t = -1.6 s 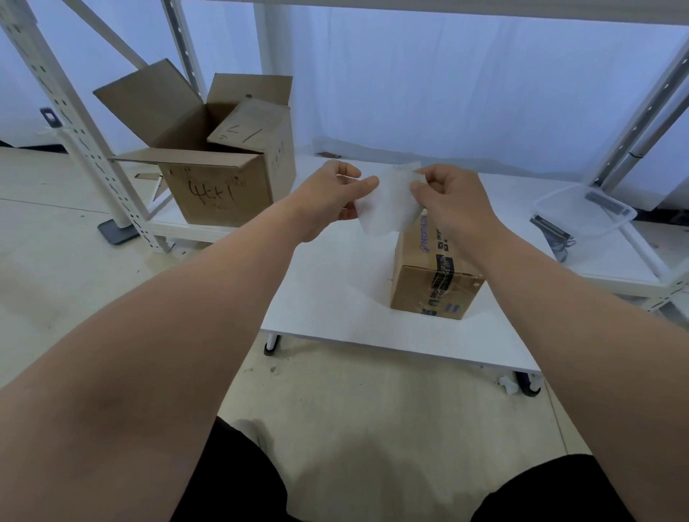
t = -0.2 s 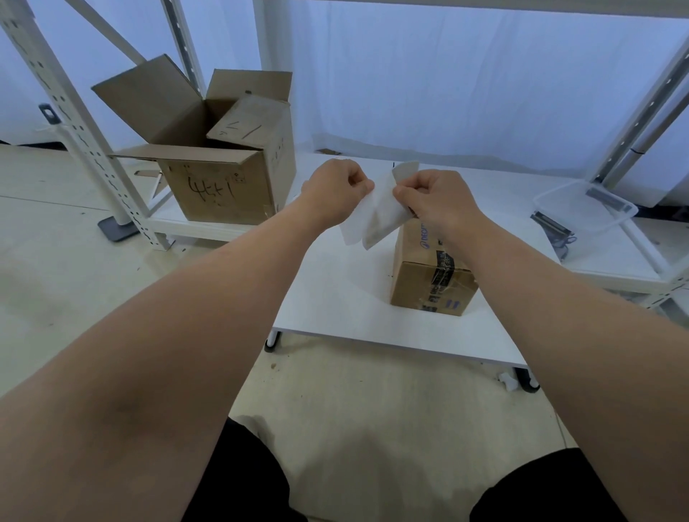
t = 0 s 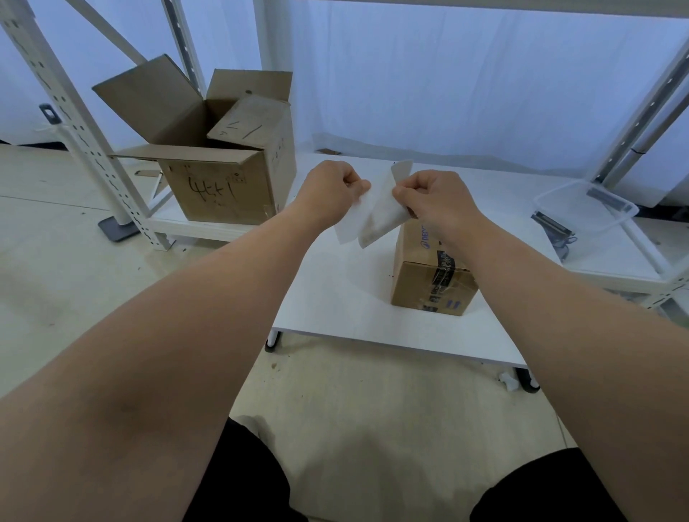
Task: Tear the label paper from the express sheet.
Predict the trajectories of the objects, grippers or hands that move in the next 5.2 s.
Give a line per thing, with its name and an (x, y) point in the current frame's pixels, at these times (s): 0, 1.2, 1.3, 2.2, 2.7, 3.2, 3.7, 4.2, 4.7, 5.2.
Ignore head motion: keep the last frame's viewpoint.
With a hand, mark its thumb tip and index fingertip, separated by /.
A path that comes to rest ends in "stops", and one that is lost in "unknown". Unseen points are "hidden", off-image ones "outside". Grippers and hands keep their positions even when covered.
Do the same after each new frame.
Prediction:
white barcode shipping label: (389, 208) (403, 169) (400, 168) (413, 161) (409, 169) (416, 158) (426, 145) (428, 164) (411, 174) (401, 182)
translucent label backing paper: (354, 217) (375, 161) (376, 158) (373, 173) (367, 180) (371, 143) (391, 104) (391, 127) (371, 143) (361, 161)
left hand: (366, 180)/(356, 191) (377, 176)/(372, 188) (381, 173)/(378, 185) (369, 173)/(361, 188) (355, 179)/(342, 192) (356, 138)/(351, 138) (391, 143)/(390, 148) (391, 156)/(382, 143) (366, 159)/(352, 146) (351, 168)/(341, 153)
right hand: (396, 185)/(392, 194) (434, 136)/(403, 164) (415, 146)/(399, 166) (408, 173)/(422, 176) (409, 178)/(420, 178) (419, 171)/(420, 166) (460, 122)/(416, 142) (405, 168)/(420, 154) (394, 177)/(411, 163) (390, 188)/(404, 171)

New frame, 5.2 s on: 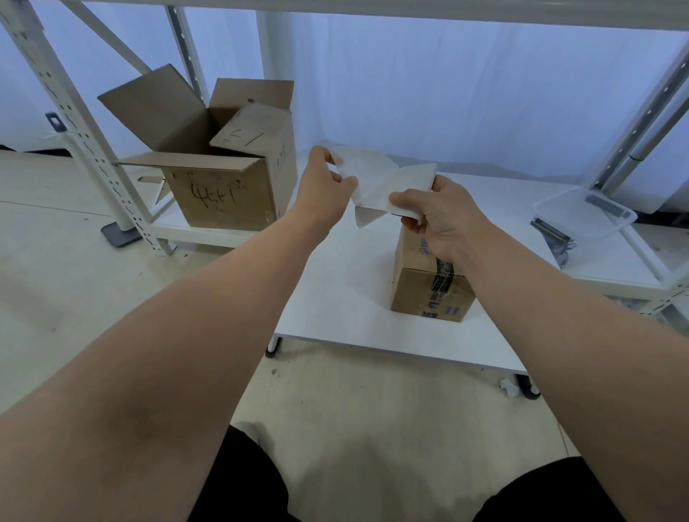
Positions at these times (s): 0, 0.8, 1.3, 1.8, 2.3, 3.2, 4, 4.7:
white barcode shipping label: (401, 189) (414, 210) (403, 223) (393, 210) (396, 212) (412, 192) (432, 175) (430, 189)
translucent label backing paper: (361, 169) (376, 205) (371, 221) (355, 222) (348, 225) (362, 211) (368, 198) (380, 230)
left hand: (351, 176)/(341, 161) (378, 210)/(353, 133) (375, 219)/(370, 210) (359, 203)/(348, 210) (343, 204)/(333, 215) (344, 200)/(336, 213) (352, 192)/(346, 200) (397, 199)/(384, 199)
right hand: (389, 195)/(403, 179) (410, 228)/(409, 194) (411, 240)/(405, 221) (391, 207)/(403, 208) (399, 208)/(411, 203) (430, 183)/(440, 192) (455, 168)/(465, 181) (436, 179)/(448, 179)

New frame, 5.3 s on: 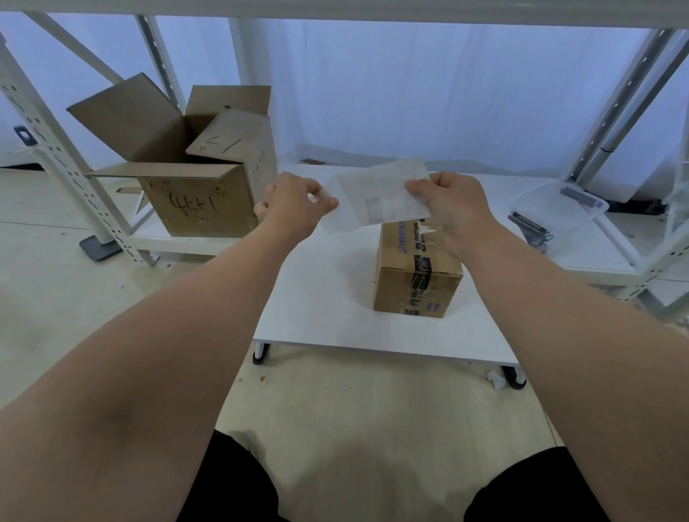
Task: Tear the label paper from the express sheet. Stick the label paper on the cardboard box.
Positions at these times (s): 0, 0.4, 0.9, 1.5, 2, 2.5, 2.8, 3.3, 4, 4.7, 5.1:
white barcode shipping label: (388, 192) (379, 185) (437, 183) (418, 197) (457, 196) (482, 208) (486, 208) (476, 214) (461, 207) (448, 213) (443, 198)
translucent label backing paper: (337, 210) (330, 201) (306, 222) hidden hidden (335, 268) stops
small taped cardboard box: (417, 267) (417, 267) (417, 267) (417, 267) (417, 267) (423, 264) (409, 270) (404, 278) (415, 273) (405, 275) (406, 278)
left hand: (336, 191)/(326, 198) (323, 194)/(314, 199) (310, 200)/(302, 207) (332, 275)/(331, 268) (390, 224)/(375, 215) (458, 267)/(407, 228) (434, 277)/(400, 235) (427, 284)/(389, 235) (399, 260)/(366, 230) (405, 291)/(411, 251) (434, 230)/(413, 171)
right hand: (405, 182)/(410, 188) (401, 174)/(403, 181) (437, 176)/(444, 182) (417, 189)/(421, 196) (458, 188)/(463, 196) (481, 200)/(487, 208) (487, 200)/(493, 207) (475, 205)/(481, 214) (462, 199)/(465, 202) (446, 205)/(453, 205) (445, 190)/(445, 195)

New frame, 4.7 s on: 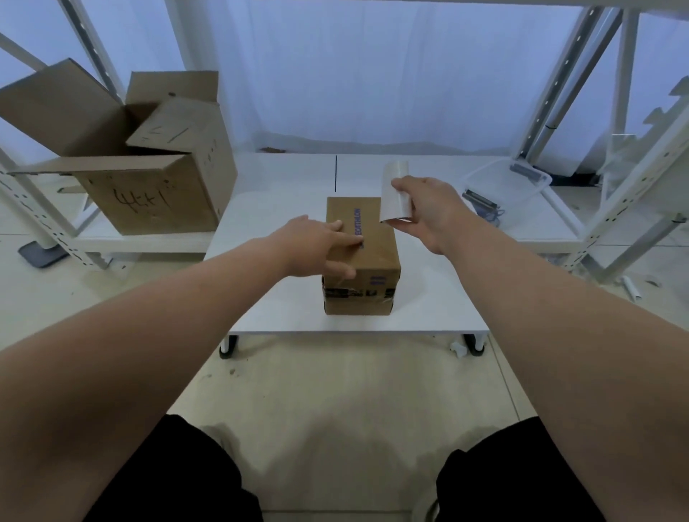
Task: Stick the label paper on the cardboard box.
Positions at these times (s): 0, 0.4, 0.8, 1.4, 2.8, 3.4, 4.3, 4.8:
white barcode shipping label: (394, 192) (387, 177) (377, 171) (338, 173) (357, 219) (360, 222) stops
left hand: (357, 270)/(364, 231) (378, 208)/(354, 150) (355, 190)/(351, 177) (310, 161)/(311, 157) (330, 225)/(332, 220) (336, 226)/(343, 222) (336, 220)/(345, 219) (334, 219)/(346, 220)
right hand: (390, 183)/(398, 184) (388, 168)/(390, 174) (378, 163)/(373, 171) (367, 175)/(359, 180) (377, 219)/(373, 222) (385, 226)/(373, 226) stops

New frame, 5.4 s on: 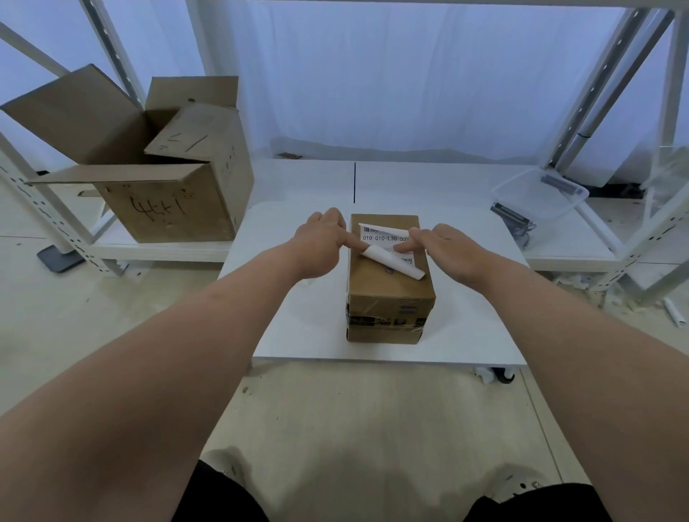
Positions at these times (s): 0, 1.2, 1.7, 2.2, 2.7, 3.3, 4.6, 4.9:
left hand: (330, 236)/(369, 237) (322, 251)/(361, 237) (333, 247)/(370, 258) (337, 250)/(379, 252) (372, 275)/(380, 261) (367, 275)/(379, 256) (367, 261)/(374, 251) (348, 250)/(358, 249)
right hand: (409, 227)/(392, 251) (390, 243)/(388, 262) (396, 253)/(386, 259) (391, 278)/(385, 268) (384, 281)/(379, 272) (390, 266)/(373, 259) (390, 261)/(384, 261) (390, 272)/(377, 275)

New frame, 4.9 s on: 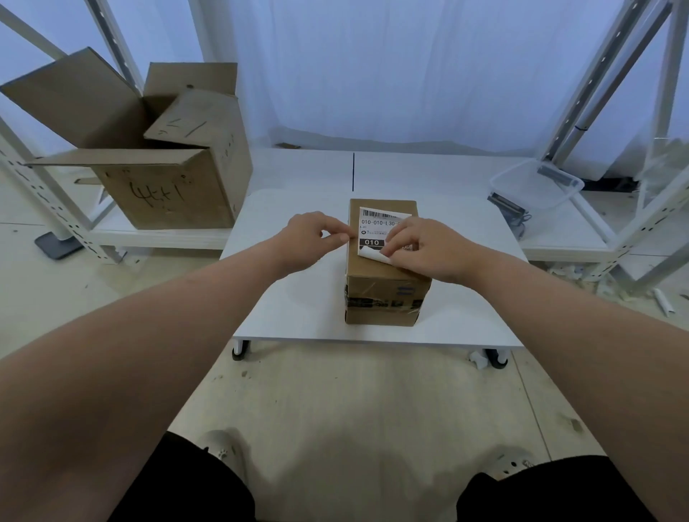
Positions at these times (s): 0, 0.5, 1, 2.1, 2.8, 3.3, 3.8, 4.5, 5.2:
left hand: (348, 232)/(357, 231) (350, 234)/(356, 230) (375, 240)/(362, 229) (379, 264)/(381, 257) (368, 281)/(379, 273) (363, 256)/(365, 260) (359, 281)/(367, 273) (383, 291)/(395, 254) (362, 270)/(362, 267)
right hand: (388, 252)/(375, 256) (369, 258)/(368, 259) (377, 256)/(383, 272) (391, 241)/(389, 247) (387, 250)/(396, 246) (396, 263)/(394, 241) (413, 265)/(397, 244) (414, 266)/(396, 248) (417, 260)/(401, 251)

